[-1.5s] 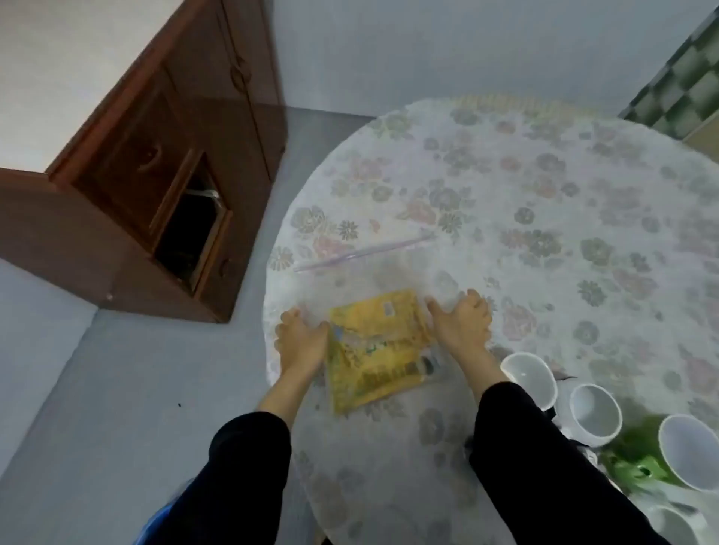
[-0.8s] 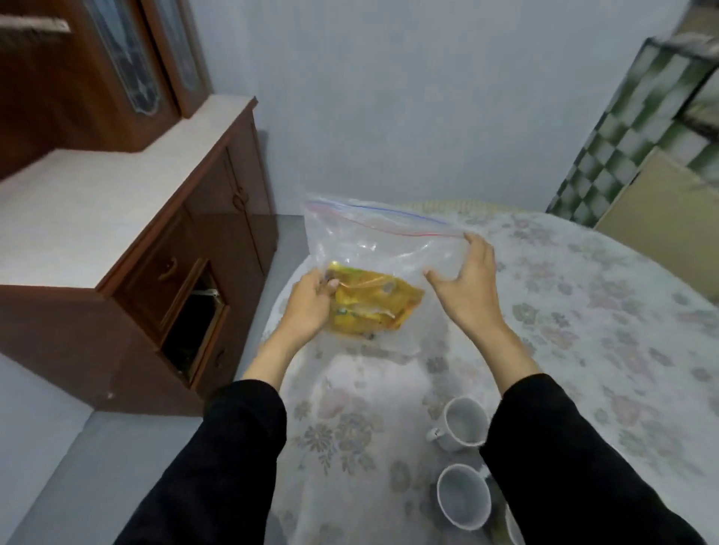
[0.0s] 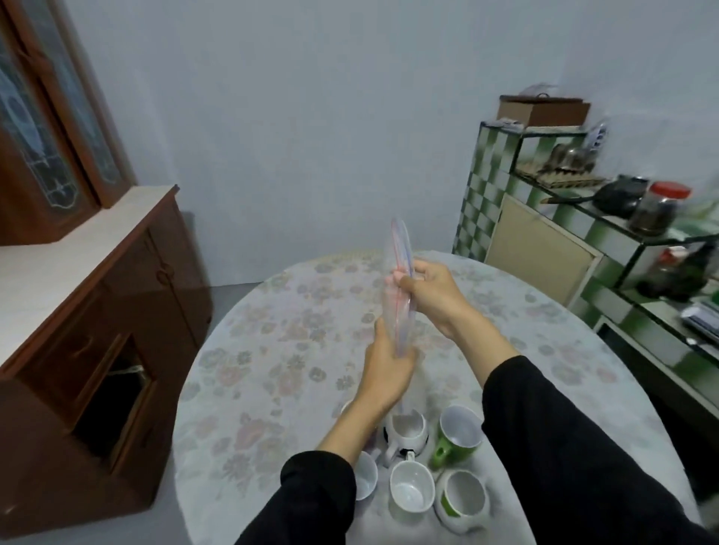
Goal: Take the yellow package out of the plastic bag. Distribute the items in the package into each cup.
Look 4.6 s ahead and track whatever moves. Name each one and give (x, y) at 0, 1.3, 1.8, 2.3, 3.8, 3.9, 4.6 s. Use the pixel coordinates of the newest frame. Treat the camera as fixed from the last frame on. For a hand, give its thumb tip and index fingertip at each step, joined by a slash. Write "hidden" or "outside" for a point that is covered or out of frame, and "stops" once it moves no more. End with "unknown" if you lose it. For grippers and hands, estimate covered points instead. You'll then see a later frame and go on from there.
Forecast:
clear zip plastic bag: (398, 294) (373, 346) (345, 331) (363, 343) (262, 413) (263, 423) (263, 423)
yellow tea package: hidden (367, 365) (349, 352) (325, 337) (348, 371) (352, 370) (376, 357)
left hand: (416, 343)/(399, 314) (346, 295)/(351, 296) (326, 347)/(346, 371) (302, 299)/(324, 307) (300, 440)/(287, 413) (296, 434)/(285, 421) (357, 352)/(341, 351)
right hand: (398, 275)/(390, 274) (363, 341)/(381, 311) (369, 306)/(349, 293) (393, 316)/(378, 308) (370, 359)/(370, 352) (372, 359)/(371, 352) (381, 355)/(379, 346)

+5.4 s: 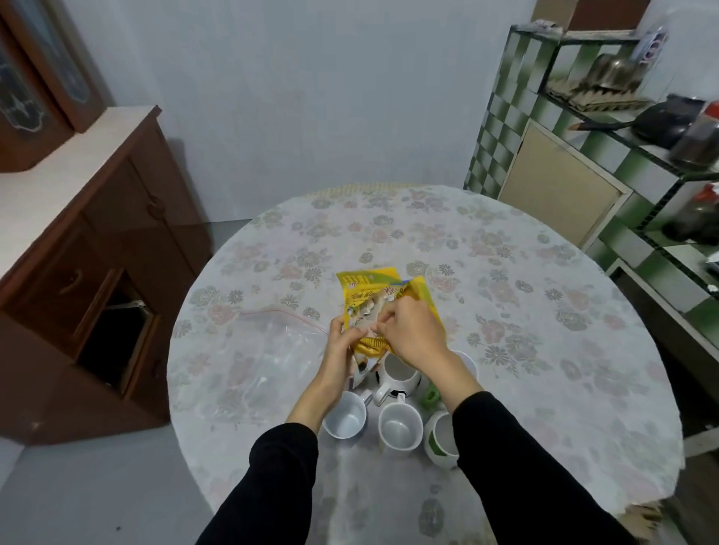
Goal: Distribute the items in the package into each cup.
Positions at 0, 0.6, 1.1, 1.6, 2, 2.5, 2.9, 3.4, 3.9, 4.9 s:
yellow tea package: (382, 306) (282, 303) (318, 306) (337, 305) (348, 308) (389, 314) (400, 321) (407, 332) (409, 328) (408, 341)
white tea bag: hidden (381, 325) (366, 346) (352, 367) stops
white tea bag: hidden hidden hidden hidden hidden (393, 311) (460, 315) hidden hidden hidden
left hand: (367, 331)/(358, 325) (272, 312)/(268, 317) (306, 320)/(303, 324) (318, 310)/(319, 317) (329, 311)/(332, 314) (379, 324)/(378, 331) (383, 323)/(380, 328) (388, 336)/(389, 338) (394, 332)/(384, 328) (388, 355)/(389, 351)
right hand: (371, 323)/(380, 331) (376, 318)/(367, 316) (319, 309)/(322, 317) (385, 303)/(387, 294) (398, 308)/(394, 304) (410, 314)/(402, 307) (466, 320)/(467, 316) (430, 312)/(426, 323) (465, 331)/(458, 326) (402, 357)/(403, 358)

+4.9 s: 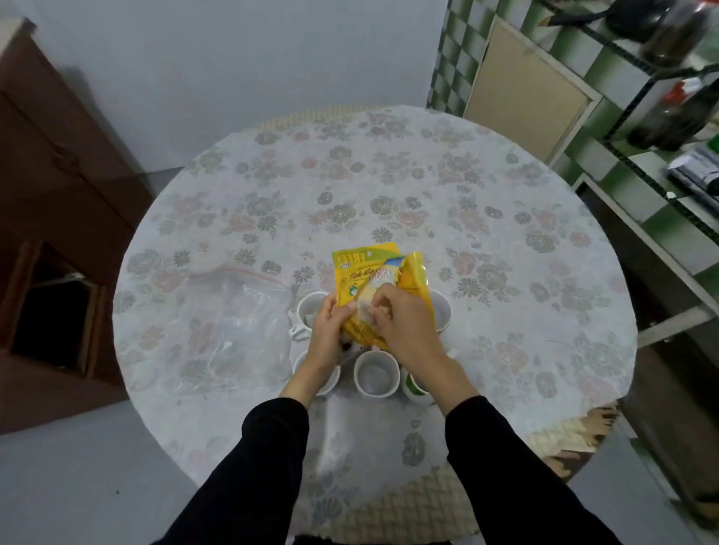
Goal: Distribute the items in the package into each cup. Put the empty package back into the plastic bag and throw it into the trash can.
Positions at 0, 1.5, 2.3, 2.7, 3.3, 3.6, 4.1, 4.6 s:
clear zip plastic bag: (230, 331) (230, 331) (230, 331) (226, 327) (195, 299) (221, 256) (265, 274) outside
yellow tea package: (376, 289) (256, 293) (216, 328) (220, 344) (207, 308) (223, 259) (275, 266) outside
white tea bag: (372, 299) hidden (374, 377) (374, 377) (374, 377) (374, 377) (374, 377) hidden
white tea bag: hidden (320, 307) (318, 378) (318, 378) (318, 378) (318, 378) (318, 378) hidden
left hand: (356, 307)/(357, 301) (237, 302)/(238, 307) (197, 320)/(190, 318) (197, 341)/(173, 334) (186, 289)/(197, 287) (207, 302)/(194, 247) (258, 278)/(245, 262) outside
right hand: (372, 308)/(372, 309) (314, 311)/(316, 294) (238, 344)/(247, 326) (259, 346)/(281, 309) (219, 355)/(222, 309) (250, 311)/(246, 302) (278, 300)/(288, 245) (55, 497)/(42, 479)

